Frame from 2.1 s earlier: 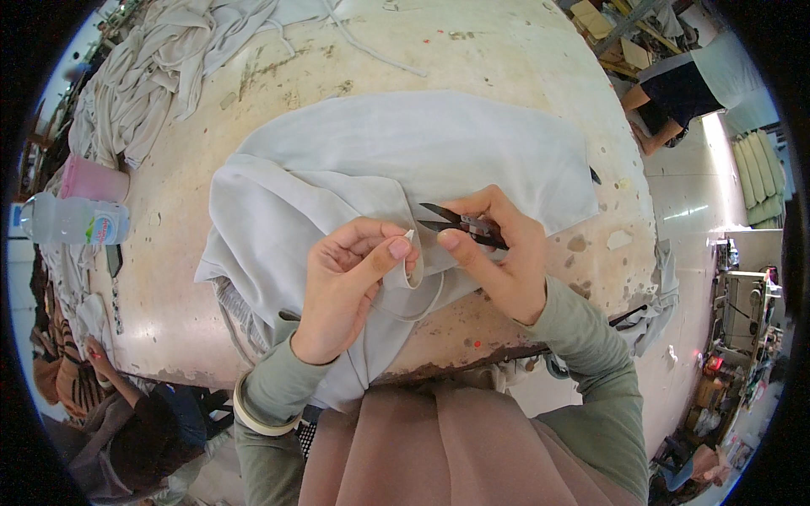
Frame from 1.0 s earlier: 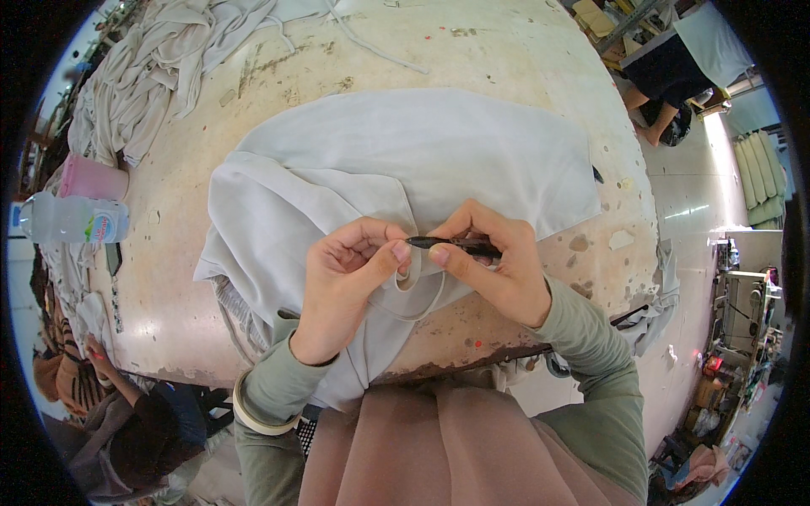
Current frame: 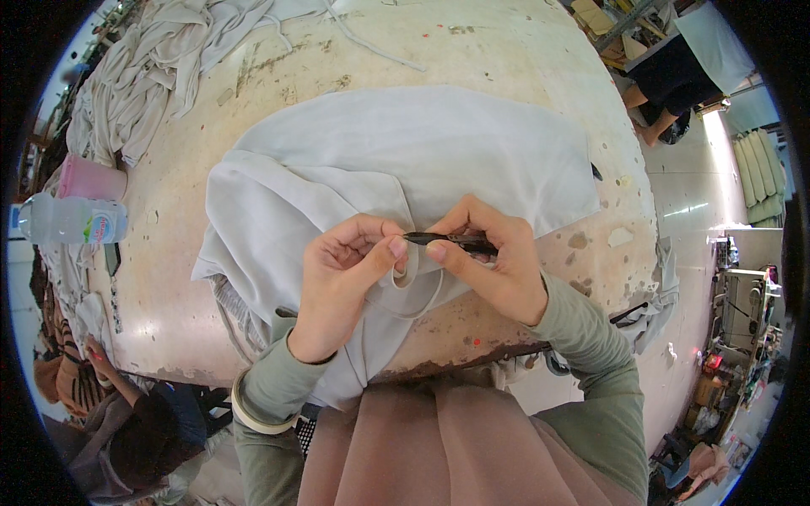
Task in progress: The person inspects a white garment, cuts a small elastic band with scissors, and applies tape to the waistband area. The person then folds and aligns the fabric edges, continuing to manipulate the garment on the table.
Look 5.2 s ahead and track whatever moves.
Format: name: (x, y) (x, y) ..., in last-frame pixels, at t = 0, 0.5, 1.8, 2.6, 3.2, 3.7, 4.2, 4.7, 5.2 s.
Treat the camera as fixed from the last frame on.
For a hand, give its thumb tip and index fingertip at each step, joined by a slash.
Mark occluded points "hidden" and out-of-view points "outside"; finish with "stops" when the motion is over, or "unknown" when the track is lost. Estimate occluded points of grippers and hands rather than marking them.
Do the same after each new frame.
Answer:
white garment with thin strap: (380, 199) (378, 199) (378, 197) (398, 197) (391, 223) (699, 349) (651, 286) (657, 293) (657, 293)
black thread snips: (453, 242) (452, 242) (465, 228) (612, 112) (614, 139) stops
left hand: (397, 238)/(402, 236) (396, 237)/(404, 234) (397, 253)/(399, 240) (401, 242)/(374, 196) (347, 219)/(339, 175) (298, 94)/(296, 69) (283, 79)/(265, 67) (268, 52)/(247, 32) (275, 30)/(247, 17)
right hand: (434, 248)/(442, 239) (434, 251)/(443, 238) (441, 243)/(441, 216) (601, 119)/(614, 110) (446, 222)/(495, 92) (718, 329)/(744, 287) (629, 288)/(652, 288) (672, 282)/(698, 289) (589, 172)/(627, 134)

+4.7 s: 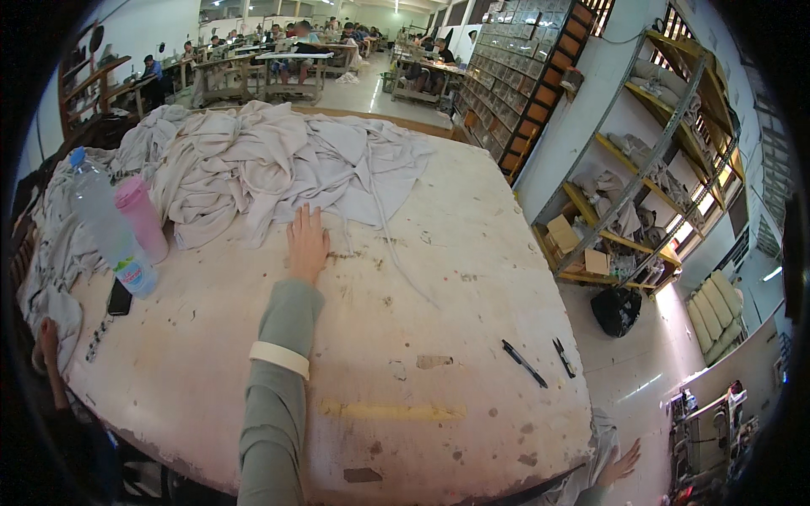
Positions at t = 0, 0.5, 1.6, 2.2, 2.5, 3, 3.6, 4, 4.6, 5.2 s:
black thread snips: (563, 358) (563, 358) (563, 358) (546, 355) stops
black pen: (524, 363) (524, 363) (524, 363) (524, 363) (552, 350) (554, 347) (546, 349) (545, 351) stops
white garment with elastic waistband: (354, 171) (354, 171) (364, 230) (444, 356) (410, 309) (382, 140) (375, 102) (440, 312) (396, 334) (459, 378)
crumpled white garment: hidden hidden (412, 178) (324, 299) (286, 255) (302, 232) (319, 209) stops
left hand: (325, 234)/(318, 207) (332, 214)/(317, 188) (353, 278)/(352, 267) (412, 411)/(411, 360) (376, 295)/(369, 255) (361, 104)/(322, 89) (319, 24)/(337, 18) (371, 442)/(395, 412) (363, 342)/(366, 309) (424, 440)/(448, 413)
right hand: (613, 446)/(640, 442) (539, 381)/(571, 349) (570, 353)/(570, 340) (537, 363)/(547, 345) (536, 367)/(545, 351) (534, 370)/(547, 349) (537, 365)/(551, 343) (536, 355)/(552, 333) (366, 468)/(358, 454) (499, 399)/(522, 346)

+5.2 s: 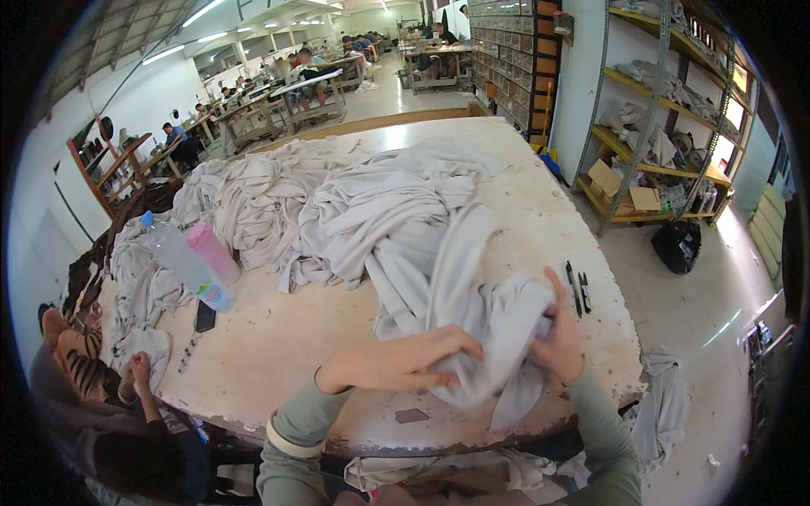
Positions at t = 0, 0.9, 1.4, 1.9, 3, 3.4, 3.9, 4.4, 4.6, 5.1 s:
white garment with elastic waistband: (468, 310) (458, 309) (451, 269) (408, 296) (416, 329) (359, 302) (424, 350) (379, 168) (359, 190) (405, 305)
crumpled white garment: (354, 215) (393, 172) (396, 181) (396, 181) (396, 181) (396, 181) (396, 181) (396, 181) (396, 181) hidden
left hand: (444, 368)/(466, 344) (393, 211)/(401, 187) (368, 232)/(372, 204) (347, 329)/(347, 300) (342, 422)/(344, 388) (121, 304)/(100, 281) (357, 373)/(354, 347) (214, 255)/(205, 219) (189, 283)/(172, 250) (305, 426)/(309, 410)
right hand: (524, 333)/(537, 280) (476, 415)/(475, 407) (550, 275)/(539, 270) (484, 276)/(478, 265) (540, 264)/(536, 236) (590, 260)/(584, 228) (494, 347)/(510, 324) (528, 196)/(539, 158) (576, 191)/(571, 169) (579, 342)/(571, 334)

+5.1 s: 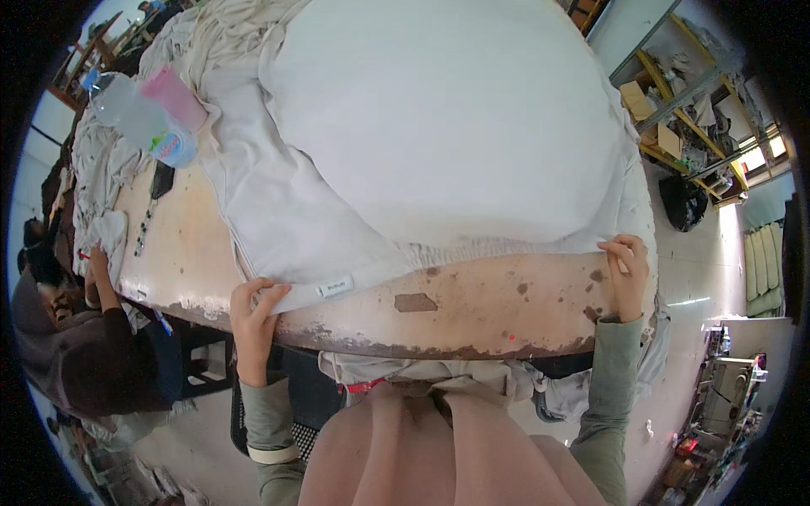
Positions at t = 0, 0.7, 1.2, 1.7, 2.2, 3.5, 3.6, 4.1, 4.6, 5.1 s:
white garment with elastic waistband: (424, 152) (416, 184) (437, 138) (445, 129) (443, 133) (434, 139) stops
roll of masking tape: (272, 453) (272, 453) (272, 453) (272, 453) (272, 453) (272, 453) (272, 453) (353, 324) (491, 193) (469, 179)
left hand: (277, 307)/(282, 287) (280, 329)/(279, 334) (316, 246)/(310, 256) (349, 161)/(355, 167) (346, 162)/(355, 169) (322, 193)/(318, 188) (322, 180)/(318, 174) (550, 160)/(585, 145) (456, 233)/(465, 218) (452, 225)/(449, 204)
right hand: (609, 255)/(605, 244) (446, 295)/(422, 277) (535, 239)/(525, 217) (527, 213)/(517, 210) (525, 216)/(516, 209) (528, 209)/(529, 194) (504, 230)/(502, 212) (380, 341)/(393, 257) (506, 175)/(455, 181) (486, 207)/(490, 197)

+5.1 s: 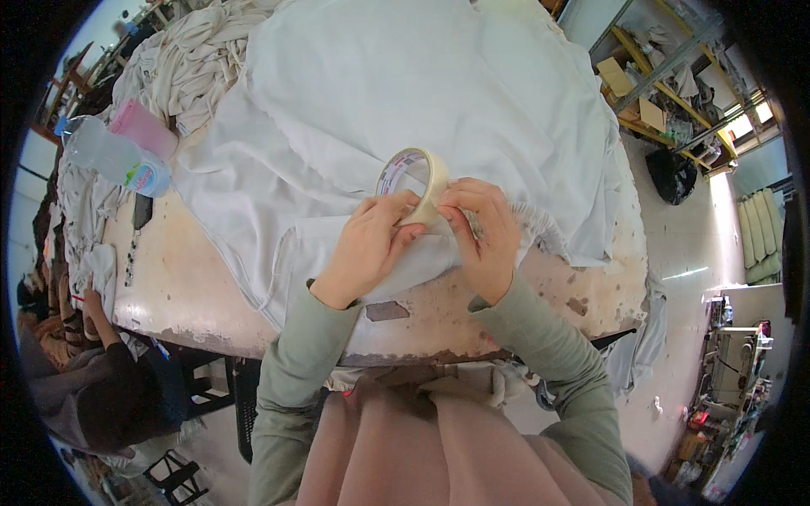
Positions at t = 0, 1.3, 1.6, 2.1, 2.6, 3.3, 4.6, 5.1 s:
white garment with elastic waistband: (405, 139) (405, 139) (405, 139) (405, 139) (405, 139) (405, 139) (423, 116) (422, 94)
roll of masking tape: (411, 187) (289, 277) (300, 277) (324, 291) (363, 303) (360, 246) (253, 169) hidden
left hand: (416, 230)/(410, 209) (340, 299)/(367, 263) (343, 298)/(366, 270) (348, 328)/(343, 300) (389, 344)/(403, 326) (405, 272)/(424, 244) (273, 178)/(286, 171) (220, 159)/(241, 149)
right hand: (447, 208)/(450, 197) (376, 257)/(377, 247) (374, 244)/(384, 217) (369, 324)/(347, 307) (424, 277)/(424, 264) (426, 229)/(432, 213) (510, 214)/(509, 203) (544, 166)/(537, 168)

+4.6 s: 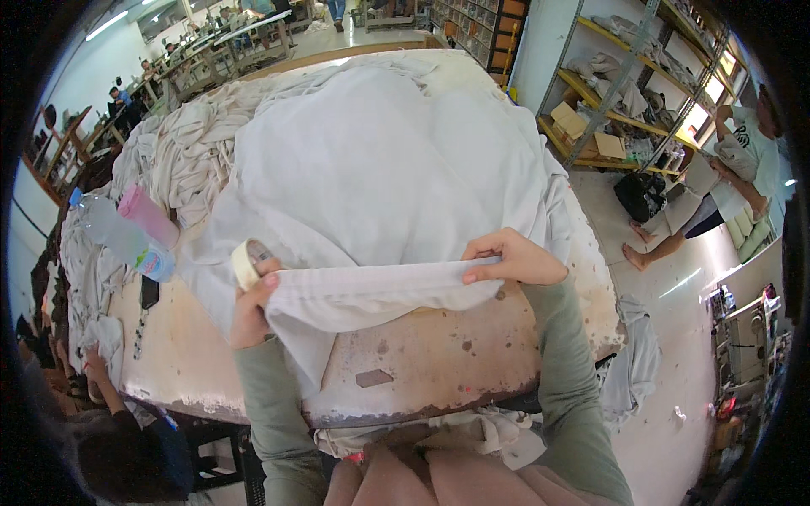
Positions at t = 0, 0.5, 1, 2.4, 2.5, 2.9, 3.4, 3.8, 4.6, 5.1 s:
white garment with elastic waistband: (386, 209) (384, 189) (381, 188) (384, 232) (390, 231) (400, 237) (406, 239) (413, 233) (393, 232) (386, 225)
roll of masking tape: (253, 266) hidden hidden (165, 381) (188, 359) (223, 418) (315, 391) stops
left hand: (270, 273)/(279, 266) (223, 254)/(240, 247) (207, 266)/(235, 245) (182, 325)/(177, 313) (204, 345)/(198, 330) (198, 432)/(177, 385) (369, 374)/(408, 361) (375, 321)/(398, 305) (414, 314)/(399, 275) (400, 290)/(391, 258)
right hand: (462, 282)/(462, 273) (489, 235)/(485, 238) (518, 212)/(507, 221) (547, 291)/(539, 274) (536, 312)/(521, 297) (571, 299)/(571, 289) (553, 302)/(560, 290) (559, 307)/(576, 291) (537, 306)/(530, 310) (421, 293)/(421, 282)

